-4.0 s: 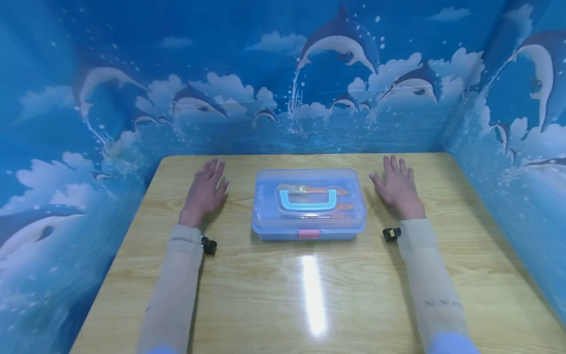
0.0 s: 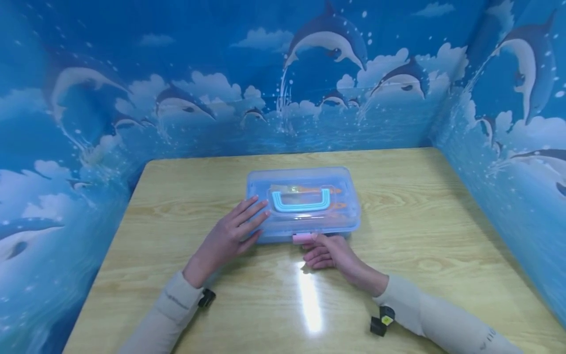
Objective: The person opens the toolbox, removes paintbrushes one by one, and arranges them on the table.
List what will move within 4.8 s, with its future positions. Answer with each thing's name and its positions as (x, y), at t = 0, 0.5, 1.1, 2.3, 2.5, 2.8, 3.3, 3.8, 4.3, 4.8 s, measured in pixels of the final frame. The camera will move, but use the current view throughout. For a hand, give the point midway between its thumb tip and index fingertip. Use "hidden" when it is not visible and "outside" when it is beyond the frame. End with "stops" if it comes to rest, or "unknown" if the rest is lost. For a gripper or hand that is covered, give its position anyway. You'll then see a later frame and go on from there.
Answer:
left hand: (265, 225) (265, 224) (265, 223) (265, 224) (266, 224) (265, 224) (266, 224) (265, 221) (265, 215) (266, 210)
right hand: (306, 241) (309, 243) (309, 251) (343, 220) (344, 218) (343, 218) (345, 217) (344, 216) (346, 214) (347, 211)

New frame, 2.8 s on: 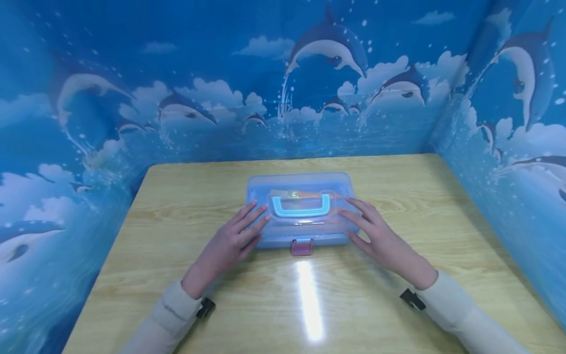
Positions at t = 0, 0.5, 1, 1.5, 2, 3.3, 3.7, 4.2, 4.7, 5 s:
left hand: (265, 229) (265, 229) (265, 226) (265, 219) (265, 215) (255, 237) (245, 254) stops
right hand: (343, 224) (344, 223) (344, 222) (345, 219) (347, 217) (345, 200) (346, 190) (346, 179) (345, 175) (347, 171)

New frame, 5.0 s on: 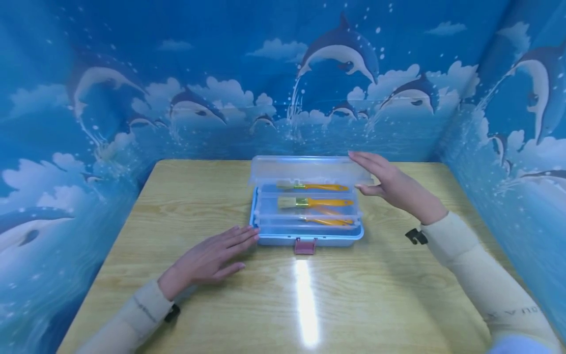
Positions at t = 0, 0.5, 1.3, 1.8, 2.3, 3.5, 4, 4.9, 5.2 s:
blue plastic toolbox with clear lid: (307, 204) (308, 200) (307, 195) stops
right hand: (354, 174) (352, 163) (358, 138) (358, 136) (357, 131) (349, 137) (345, 148) (343, 157) (344, 157)

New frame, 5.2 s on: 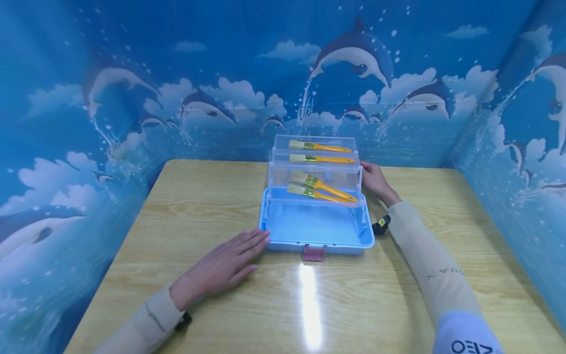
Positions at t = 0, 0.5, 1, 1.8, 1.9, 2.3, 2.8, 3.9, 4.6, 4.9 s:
right hand: (355, 161) (360, 166) (369, 178) (353, 208) (350, 211) (340, 218) (334, 208) (325, 198) (321, 198) (320, 197)

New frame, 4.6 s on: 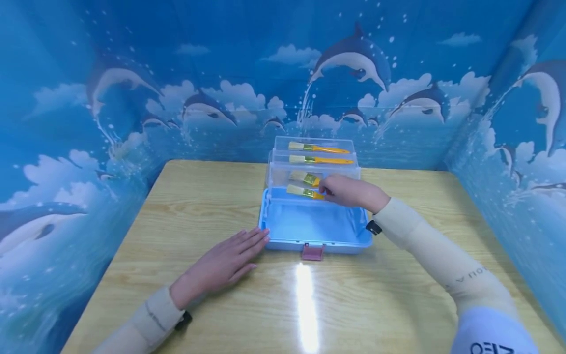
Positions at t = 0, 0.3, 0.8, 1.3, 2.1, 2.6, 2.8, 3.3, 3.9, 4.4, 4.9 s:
orange-handled paintbrush: (317, 196) (318, 195) (318, 196) (317, 191) (316, 191) (317, 191) (318, 191) (320, 190) (325, 188) (326, 186) (330, 186)
right hand: (320, 198) (319, 197) (321, 199) (317, 193) (316, 194) (318, 193) (320, 193) (323, 193) (327, 192) (328, 188) (333, 188)

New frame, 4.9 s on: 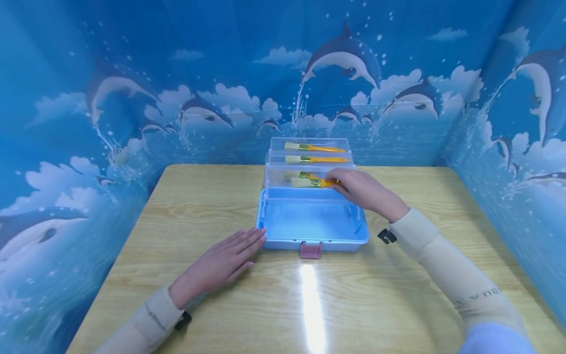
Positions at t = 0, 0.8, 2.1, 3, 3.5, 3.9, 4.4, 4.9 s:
orange-handled paintbrush: (325, 184) (332, 182) (354, 184) (364, 183) (370, 184) (374, 185) stops
right hand: (327, 186) (338, 186) (356, 188) (365, 186) (372, 187) (374, 188) (376, 189) (378, 192)

